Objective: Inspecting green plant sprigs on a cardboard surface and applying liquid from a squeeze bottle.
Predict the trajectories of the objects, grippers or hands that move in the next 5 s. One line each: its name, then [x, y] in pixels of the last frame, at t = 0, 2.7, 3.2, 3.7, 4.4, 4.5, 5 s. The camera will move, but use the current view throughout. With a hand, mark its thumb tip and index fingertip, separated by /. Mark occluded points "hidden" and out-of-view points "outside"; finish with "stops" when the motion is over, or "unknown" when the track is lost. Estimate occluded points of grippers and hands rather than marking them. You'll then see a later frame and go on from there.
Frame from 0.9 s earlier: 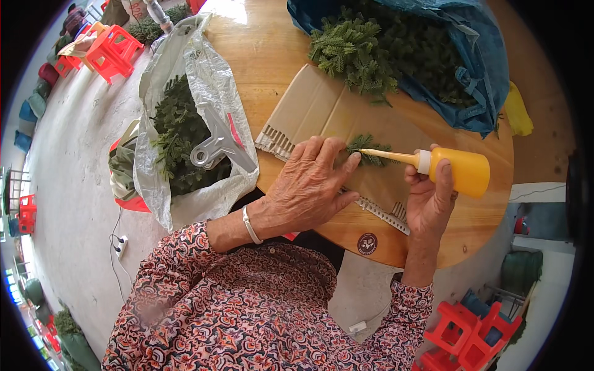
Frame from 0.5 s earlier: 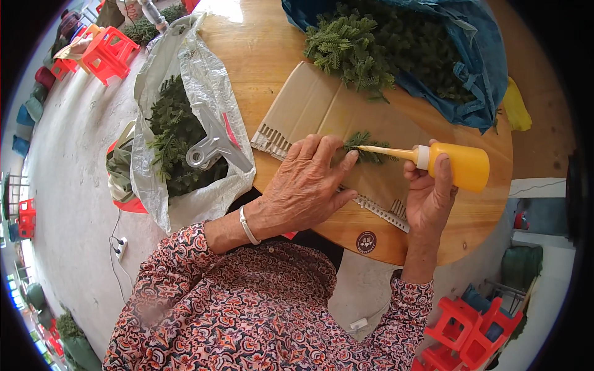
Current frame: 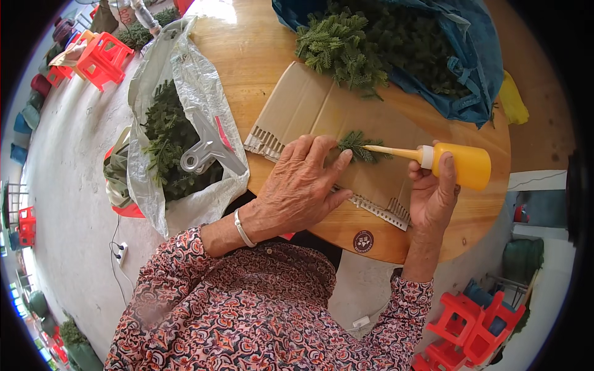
yellow squeeze bottle: [457, 163] hidden [461, 184] [463, 190] [464, 198] [463, 195] [460, 190]

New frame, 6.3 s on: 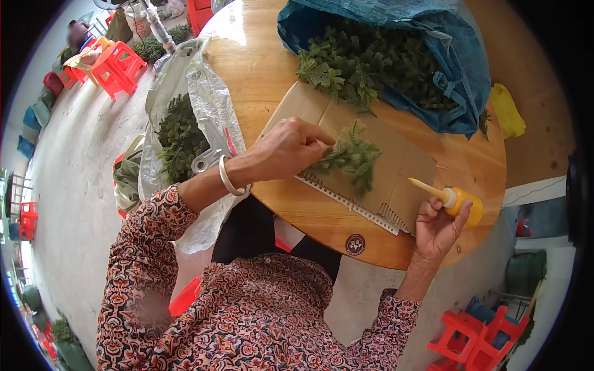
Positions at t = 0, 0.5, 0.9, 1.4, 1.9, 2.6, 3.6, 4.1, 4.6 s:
yellow squeeze bottle: [460, 204] [423, 151] [424, 157] [433, 130] [413, 158] [435, 173] [436, 221] [434, 221] [439, 222]
green fir sprig with stem: [345, 158] [345, 157] [340, 163] [337, 158] [330, 162] [333, 167] [339, 170] stops
left hand: [315, 149]/[324, 147] [327, 181]/[335, 171] [316, 173]/[322, 173] [312, 182]/[317, 173] [310, 181]/[328, 177] [318, 176]/[324, 166] [330, 209]/[340, 182] stops
right hand: [471, 206]/[452, 188] [431, 142]/[401, 130] [442, 157]/[408, 140] [444, 123]/[413, 107] [431, 155]/[397, 138] [449, 170]/[418, 151] [423, 213]/[425, 189] [414, 211]/[422, 190] [420, 215]/[428, 194]

